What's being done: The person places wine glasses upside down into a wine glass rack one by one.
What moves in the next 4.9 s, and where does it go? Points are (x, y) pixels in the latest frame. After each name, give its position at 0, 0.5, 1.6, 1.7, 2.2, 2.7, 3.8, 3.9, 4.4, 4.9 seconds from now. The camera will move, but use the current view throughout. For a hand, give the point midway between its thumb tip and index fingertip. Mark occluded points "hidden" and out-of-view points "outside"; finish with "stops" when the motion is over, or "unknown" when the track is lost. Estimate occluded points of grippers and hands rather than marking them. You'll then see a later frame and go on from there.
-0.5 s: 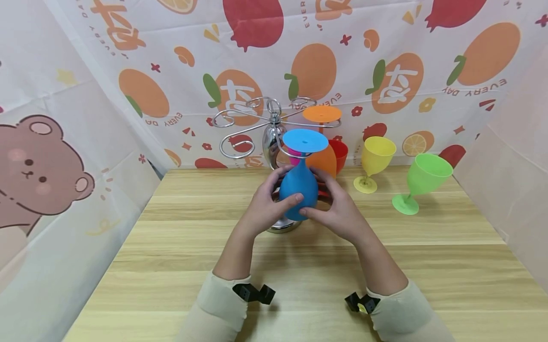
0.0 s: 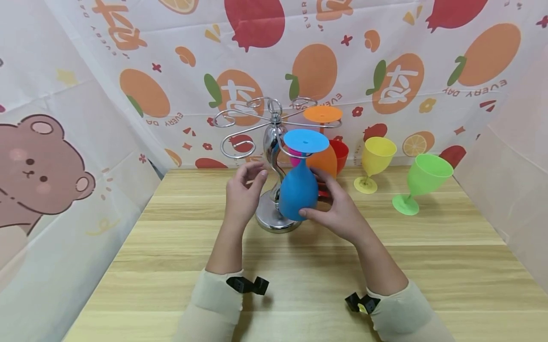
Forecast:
blue plastic wine glass: (300, 184) (300, 185) (299, 184) (299, 184) (305, 182) (314, 175) (313, 166) stops
left hand: (252, 167) (267, 178) (272, 188) (272, 189) (271, 188) (274, 185) (272, 187) stops
right hand: (291, 188) (292, 187) (293, 185) (293, 185) (296, 181) (300, 174) (298, 159) (297, 160) (300, 163) (305, 167)

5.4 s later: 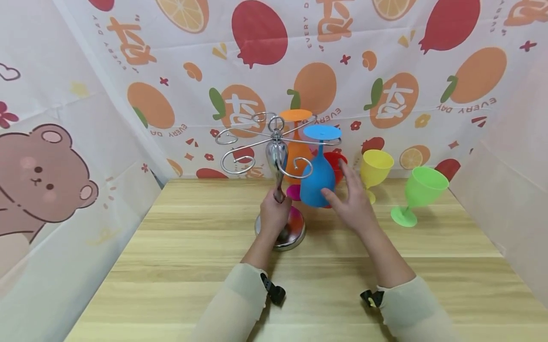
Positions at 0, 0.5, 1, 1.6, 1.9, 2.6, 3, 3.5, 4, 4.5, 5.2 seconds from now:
green plastic wine glass: (422, 191) (422, 191) (422, 191) (415, 193) (414, 192) (416, 192) (406, 204) (389, 232) (374, 226) (376, 215) (369, 212)
left hand: (271, 199) (271, 200) (270, 200) (270, 200) (270, 200) (270, 201) (269, 201) (270, 193) (261, 189) (258, 184) (285, 199)
right hand: (317, 174) (359, 172) (390, 170) (396, 173) (397, 174) (401, 177) (388, 186) (360, 199) (352, 189) (362, 178) (359, 183)

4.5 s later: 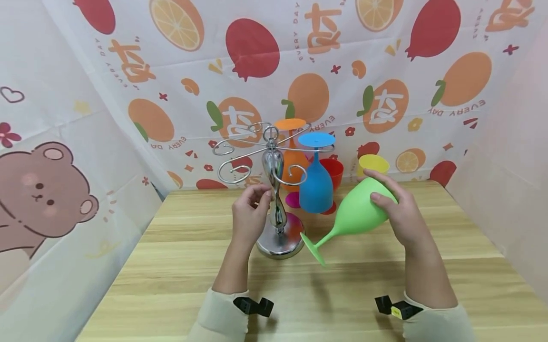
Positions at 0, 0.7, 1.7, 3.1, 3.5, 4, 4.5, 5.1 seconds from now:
green plastic wine glass: (357, 213) (348, 210) (330, 216) (321, 218) (321, 221) (323, 211) (324, 204) (321, 196)
left hand: (256, 191) (282, 205) (316, 222) (296, 213) (300, 210) (301, 205) (302, 204) (291, 197)
right hand: (355, 181) (352, 186) (333, 194) (320, 219) (314, 225) (314, 211) (318, 201) (320, 199)

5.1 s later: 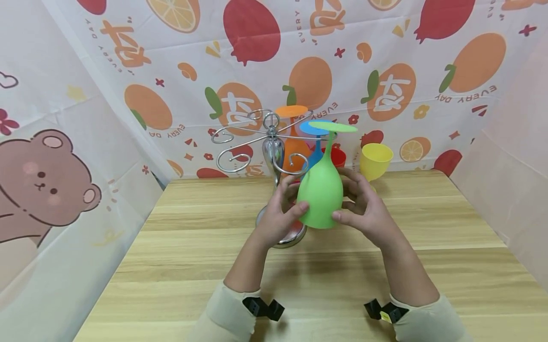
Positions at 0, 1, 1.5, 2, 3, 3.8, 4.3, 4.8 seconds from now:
green plastic wine glass: (322, 187) (315, 187) (310, 187) (305, 191) (304, 193) stops
left hand: (291, 187) (287, 185) (281, 184) (280, 184) (281, 188) (278, 185) stops
right hand: (321, 190) (319, 192) (315, 197) (312, 200) (308, 201) (304, 201) stops

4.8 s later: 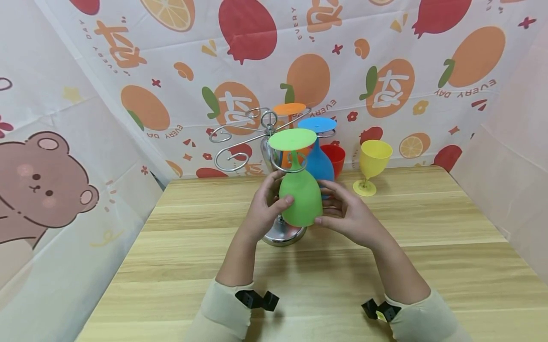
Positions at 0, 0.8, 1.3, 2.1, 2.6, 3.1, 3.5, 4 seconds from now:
green plastic wine glass: (300, 191) (299, 193) (298, 196) (295, 196) (293, 195) stops
left hand: (277, 182) (279, 186) (279, 188) (277, 189) (276, 188) (271, 187) (269, 187) (256, 183)
right hand: (301, 201) (298, 203) (297, 204) (296, 202) (296, 201) (284, 194) (275, 190) (277, 191)

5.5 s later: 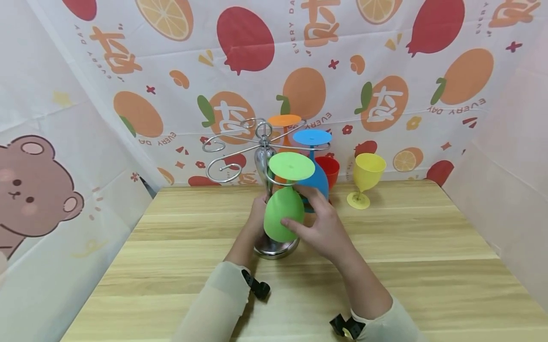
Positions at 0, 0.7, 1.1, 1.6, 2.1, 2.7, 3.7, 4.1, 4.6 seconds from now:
green plastic wine glass: (285, 207) (286, 206) (286, 200) (283, 192) (277, 184) (279, 179) (278, 170) stops
chrome wine glass rack: (265, 169) (260, 171) (249, 173) (239, 171) (237, 169) (242, 168) stops
left hand: (265, 201) (259, 205) (249, 202) (234, 199) (229, 191) (234, 188) stops
right hand: (272, 203) (274, 203) (271, 196) (267, 186) (261, 176) (263, 168) (261, 163) stops

